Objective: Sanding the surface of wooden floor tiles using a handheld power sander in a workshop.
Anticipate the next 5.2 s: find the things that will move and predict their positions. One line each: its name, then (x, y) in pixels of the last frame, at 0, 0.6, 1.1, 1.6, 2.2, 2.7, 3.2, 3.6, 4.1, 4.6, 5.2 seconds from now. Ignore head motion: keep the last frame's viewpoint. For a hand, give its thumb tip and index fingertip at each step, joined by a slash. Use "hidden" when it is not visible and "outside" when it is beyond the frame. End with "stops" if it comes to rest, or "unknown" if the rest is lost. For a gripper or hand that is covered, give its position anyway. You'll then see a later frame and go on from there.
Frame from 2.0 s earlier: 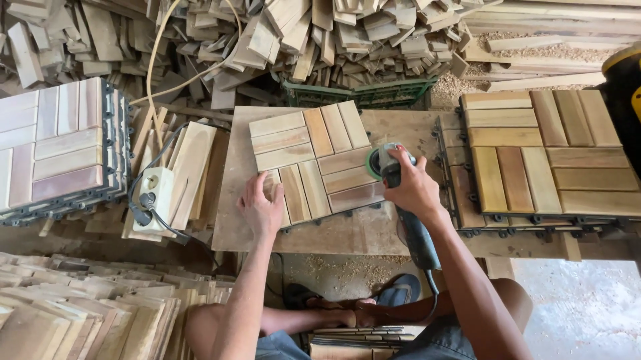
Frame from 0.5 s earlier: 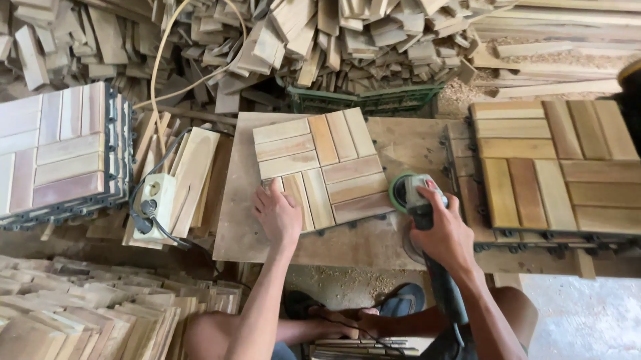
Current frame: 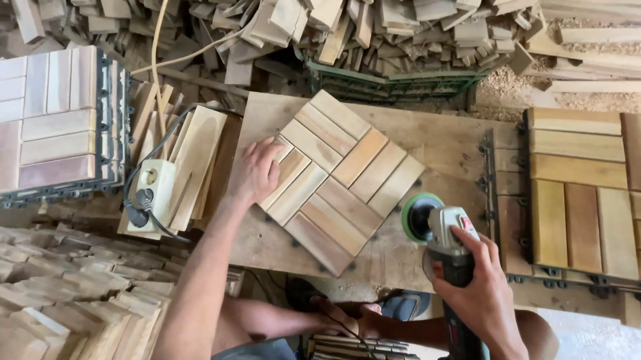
wooden slat floor tile with one orange slat: (330, 177) (326, 187) (329, 193) (328, 187) (329, 175) (343, 181) stops
handheld power sander with green pad: (455, 272) (444, 292) (449, 323) (453, 323) (468, 291) (447, 287) (429, 286) (412, 294) (439, 295) (397, 273) (430, 276)
left hand: (277, 160)/(283, 146) (298, 173)/(283, 148) (363, 268)/(341, 228) (333, 215)/(308, 183) (317, 149)/(282, 121) (319, 136)/(299, 115) (308, 207)/(284, 182) (321, 276)/(288, 248) (323, 253)/(300, 222) (325, 246)/(302, 212) (329, 246)/(296, 213)
right hand: (436, 282)/(454, 227) (426, 303)/(439, 246) (431, 337)/(452, 272) (434, 342)/(456, 278) (449, 313)/(467, 252) (430, 307)/(445, 249) (414, 302)/(423, 245) (397, 298)/(400, 242) (419, 290)/(428, 235) (373, 265)/(376, 219) (411, 267)/(421, 216)

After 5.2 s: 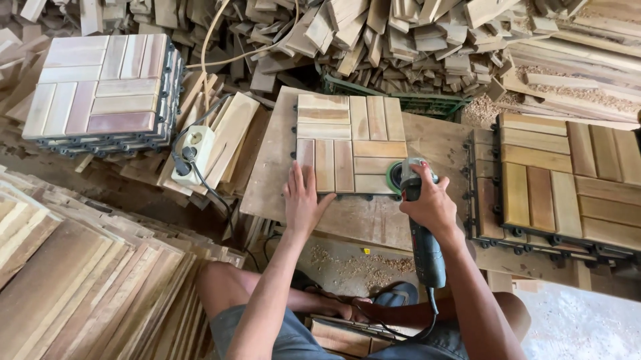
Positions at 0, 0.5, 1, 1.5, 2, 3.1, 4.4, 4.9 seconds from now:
handheld power sander with green pad: (420, 214) (383, 201) (423, 197) (395, 198) (422, 197) (423, 200) (424, 209) (410, 203)
left hand: (337, 196)/(311, 168) (338, 192)/(311, 163) (341, 192)/(308, 156) stops
right hand: (404, 207)/(413, 167) (364, 197)/(364, 158) (407, 192)/(417, 153) (370, 188)/(379, 157) (403, 186)/(416, 154) (404, 189)/(416, 157) (404, 195)/(415, 163) (391, 191)/(402, 159)

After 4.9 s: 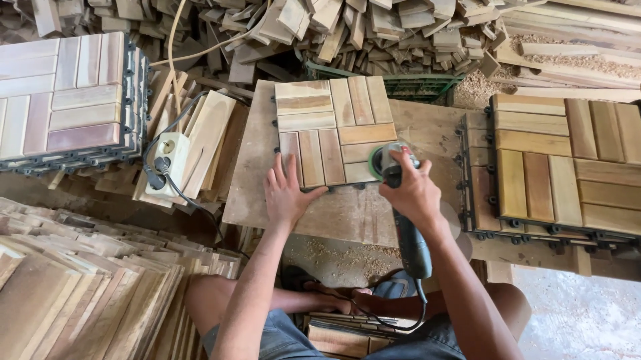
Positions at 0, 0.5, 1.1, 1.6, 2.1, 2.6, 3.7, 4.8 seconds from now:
handheld power sander with green pad: (404, 202) (378, 205) (419, 201) (374, 206) (418, 199) (380, 201) (378, 192) (376, 186)
right hand: (383, 190)/(393, 155) (358, 196)/(361, 163) (400, 189)/(412, 154) (349, 197)/(352, 161) (398, 185)/(409, 151) (355, 192)/(359, 157) (358, 182)/(365, 147) (354, 177)/(362, 143)

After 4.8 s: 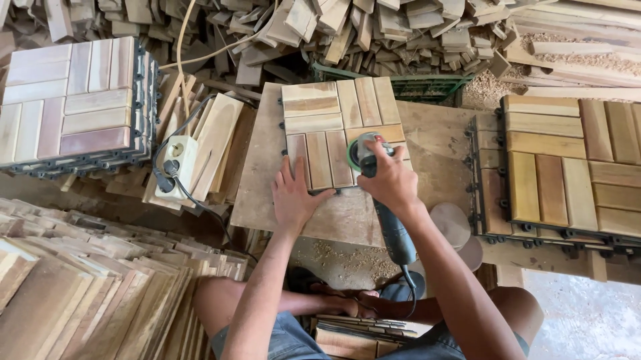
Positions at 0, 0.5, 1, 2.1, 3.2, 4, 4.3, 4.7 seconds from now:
handheld power sander with green pad: (382, 190) (418, 183) (380, 182) (389, 173) (407, 167) (425, 166) (426, 173) (426, 183)
right hand: (360, 181)/(368, 146) (398, 169)/(411, 136) (359, 171)/(366, 138) (368, 163)/(378, 130) (386, 154)/(397, 121) (405, 150)/(419, 117) (404, 155)/(421, 124) (404, 167)/(420, 134)

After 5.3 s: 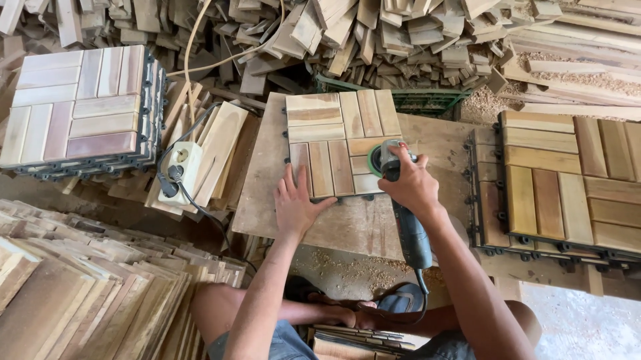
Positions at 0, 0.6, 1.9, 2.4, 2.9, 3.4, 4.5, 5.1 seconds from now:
handheld power sander with green pad: (402, 197) (387, 197) (423, 198) (391, 200) (385, 203) (416, 200) (405, 200) (413, 200)
right hand: (380, 185)/(391, 150) (364, 186)/(371, 150) (400, 182)/(418, 149) (370, 189)/(380, 154) (363, 192)/(370, 158) (394, 187)/(407, 153) (383, 188)/(393, 152) (392, 188)/(404, 153)

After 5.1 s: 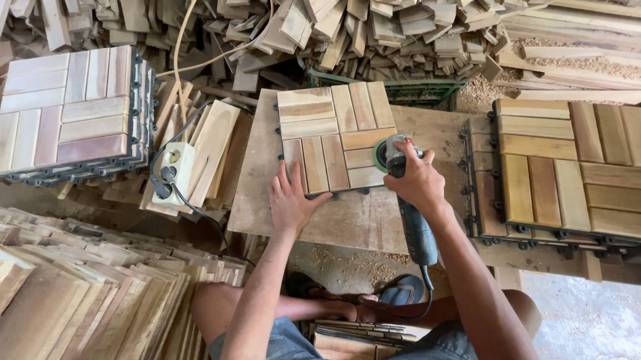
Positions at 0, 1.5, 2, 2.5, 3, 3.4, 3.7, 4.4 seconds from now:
handheld power sander with green pad: (408, 193) (421, 192) (432, 196) (431, 204) (385, 209) (380, 213) (399, 213) (432, 204)
right hand: (387, 182)/(398, 145) (401, 179)/(413, 145) (410, 180)/(426, 146) (410, 188)/(421, 156) (365, 198)/(366, 163) (359, 205)/(357, 168) (382, 203)/(382, 167) (410, 190)/(422, 155)

